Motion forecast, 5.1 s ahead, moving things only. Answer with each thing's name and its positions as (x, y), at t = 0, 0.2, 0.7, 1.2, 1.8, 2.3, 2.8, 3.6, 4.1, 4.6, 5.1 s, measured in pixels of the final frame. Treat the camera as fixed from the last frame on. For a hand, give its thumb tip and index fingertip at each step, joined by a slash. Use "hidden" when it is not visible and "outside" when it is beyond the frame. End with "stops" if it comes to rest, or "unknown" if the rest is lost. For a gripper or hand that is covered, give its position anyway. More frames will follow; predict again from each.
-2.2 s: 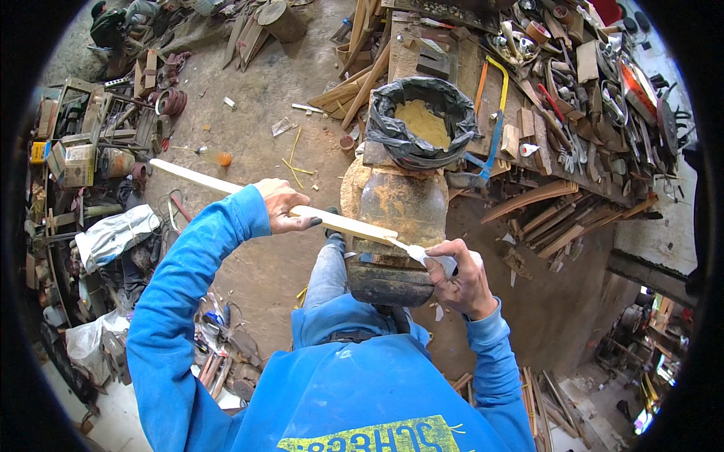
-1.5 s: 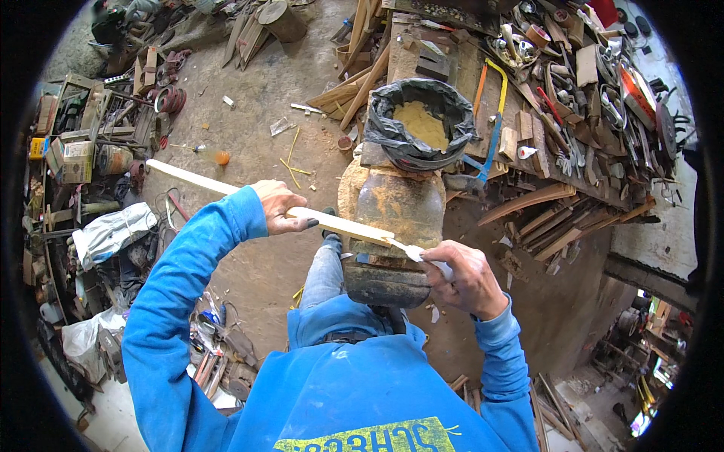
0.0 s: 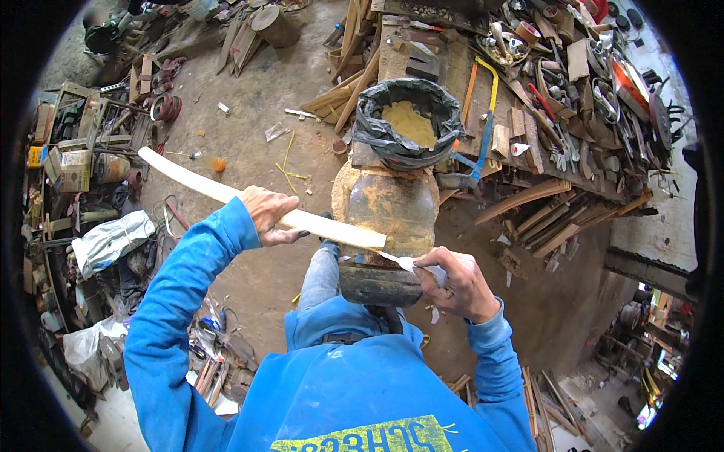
long pale curved wooden strip: (260, 208) (258, 207) (255, 240) (252, 242) (256, 221) (254, 228) (253, 228) (252, 239) (253, 239) (250, 239) (251, 245)
small white glue bottle with nozzle: (423, 270) (445, 259) (397, 97) (399, 115) (418, 121) stops
left hand: (298, 236)/(283, 213) (298, 234)/(282, 215) (300, 234)/(276, 247) (302, 241)/(284, 242) (305, 231)/(290, 225) (305, 233)/(291, 227) (303, 233)/(290, 227) (302, 237)/(291, 237) (303, 237)/(286, 240) stops
right hand: (421, 276)/(423, 262) (445, 261)/(460, 246) (388, 109)/(402, 100) (406, 118)/(406, 114) (406, 216)/(404, 206) (386, 242)/(387, 229) (379, 245)/(383, 227) (380, 260)/(373, 233) (384, 238)/(386, 222) (398, 245)/(381, 220) (334, 274)/(334, 232)

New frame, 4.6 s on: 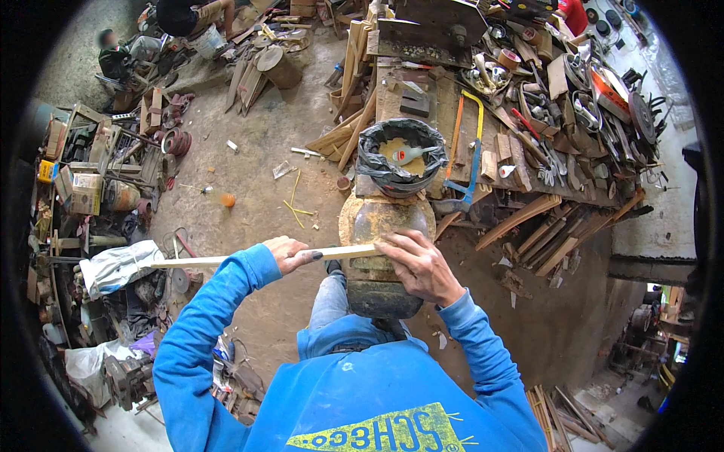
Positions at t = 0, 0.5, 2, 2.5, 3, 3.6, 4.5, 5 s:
long pale curved wooden strip: (269, 258) (269, 264) (311, 342) (311, 342) (308, 323) (304, 318) (330, 342) (332, 340)
small white glue bottle with nozzle: (409, 154) (409, 154) (409, 154) (406, 155) (398, 152) (449, 186) (475, 303) (476, 293)
left hand: (317, 257)/(302, 261) (315, 264)/(298, 261) (335, 334)/(319, 333) (334, 332)/(324, 334) (320, 309)/(319, 322) (325, 307)/(314, 308) (359, 334)/(344, 328) (362, 331)/(345, 327)
right hand: (398, 260)/(382, 238) (343, 287)/(343, 250) (435, 173)/(446, 150) (423, 153)/(422, 149) (380, 160)/(383, 153) (435, 197)/(434, 168) (469, 308)/(497, 297) (473, 296)/(504, 291)

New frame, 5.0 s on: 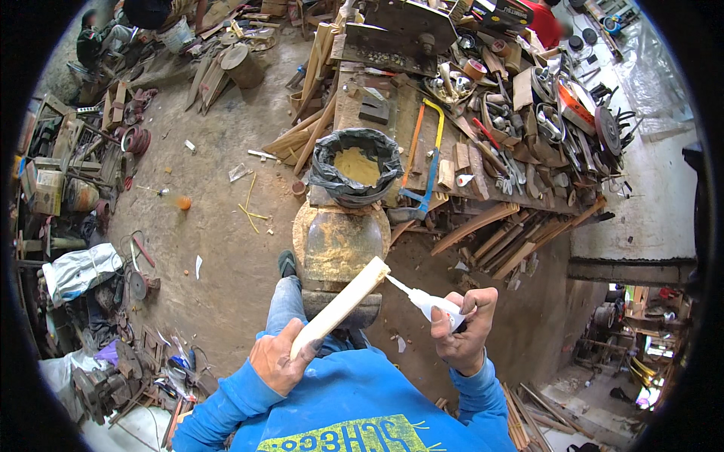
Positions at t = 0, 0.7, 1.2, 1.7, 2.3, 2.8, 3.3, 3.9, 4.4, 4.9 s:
long pale curved wooden strip: (290, 354) (289, 356) (289, 356) (289, 356) (289, 354) (289, 352) (289, 353) (287, 352) (261, 337) (220, 346)
small white glue bottle with nozzle: (433, 306) (431, 310) (436, 307) (435, 307) (435, 307) (440, 306) (437, 303) (430, 311) (419, 187) (353, 141)
left hand: (320, 344)/(302, 340) (319, 346)/(303, 342) (319, 348)/(303, 344) (319, 348)/(303, 344) (318, 346)/(300, 342) (319, 345)/(301, 341) (319, 346)/(301, 343) (318, 344)/(302, 341) (293, 328)/(272, 318) (246, 356)/(230, 329)
right hand: (430, 309)/(462, 305) (428, 313)/(460, 310) (430, 311)/(463, 309) (431, 311)/(465, 310) (427, 316)/(465, 311) (433, 311)/(467, 310) (429, 310)/(466, 307) (424, 317)/(456, 313) (408, 201)/(412, 180) (349, 158)/(361, 159)

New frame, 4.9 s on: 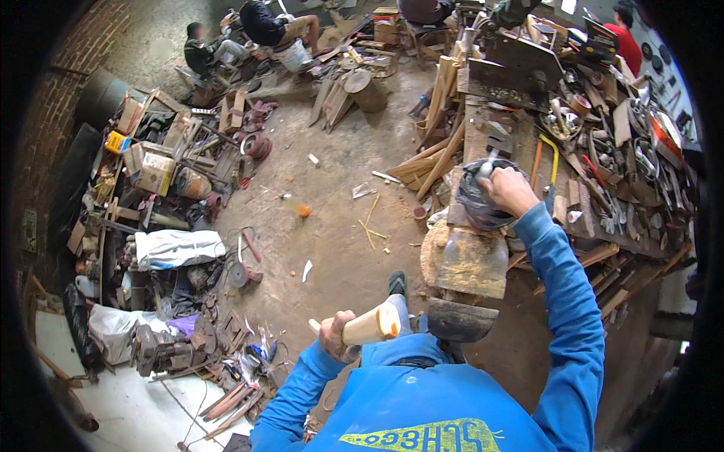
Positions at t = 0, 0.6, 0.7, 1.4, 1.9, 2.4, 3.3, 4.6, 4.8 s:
long pale curved wooden strip: (342, 332) (372, 317) (375, 306) (363, 268) (360, 272) stops
small white glue bottle with nozzle: (486, 169) (494, 176) (487, 187) (495, 189) stops
left hand: (366, 344)/(355, 320) (392, 320)/(386, 309) (400, 307)/(395, 299) (417, 281)/(403, 277) (416, 283)/(402, 281) (416, 282)/(402, 285) stops
right hand: (483, 185)/(492, 187) (486, 185)/(486, 186) (491, 185)/(490, 186) (481, 287)/(484, 277) (481, 288)/(483, 279) (480, 288)/(486, 283) (483, 284)/(483, 269) (474, 280)/(476, 255) (470, 290)/(476, 252)

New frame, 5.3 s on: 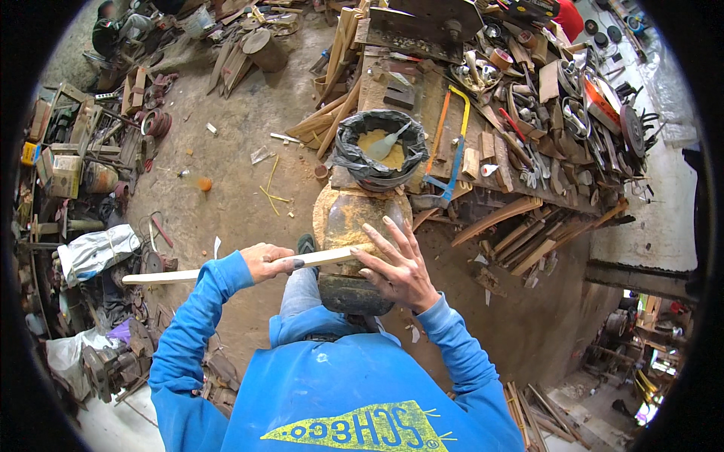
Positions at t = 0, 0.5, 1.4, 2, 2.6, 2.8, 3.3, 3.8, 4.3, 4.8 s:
long pale curved wooden strip: (253, 269) (254, 270) (258, 282) (256, 281) (244, 276) (243, 272) (247, 270) (250, 274) (252, 275) (256, 288)
small white glue bottle with nozzle: (382, 146) (382, 146) (382, 146) (382, 146) (382, 146) (382, 146) (382, 146) (406, 143) (440, 139) (419, 285)
left hand: (298, 265)/(286, 273) (297, 264)/(286, 275) (303, 275)/(290, 279) (303, 273)/(289, 281) (302, 267)/(287, 273) (302, 266)/(292, 271) (302, 265)/(290, 273) (301, 264)/(287, 276) (303, 266)/(291, 276) (304, 281)/(292, 276)
right hand: (367, 270)/(356, 248) (378, 264)/(376, 243) (373, 250)/(377, 243) (397, 249)/(399, 249) (369, 257)/(363, 242) (368, 261)/(361, 249) (394, 257)/(387, 236) (384, 138)/(402, 135) (459, 132)/(446, 118) (403, 287)/(414, 269)

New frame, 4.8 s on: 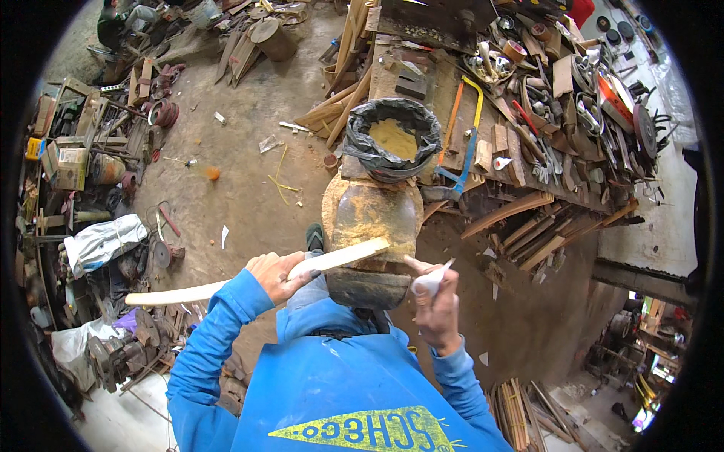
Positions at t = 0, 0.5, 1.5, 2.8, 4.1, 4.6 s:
small white glue bottle with nozzle: (430, 281) (389, 281) (414, 288) (407, 284) (404, 287) (417, 285)
right hand: (413, 283)/(425, 264) (375, 283)/(384, 257) (407, 286)/(423, 275) (399, 285)/(415, 276) (395, 287)/(411, 277) (410, 284)/(424, 276)

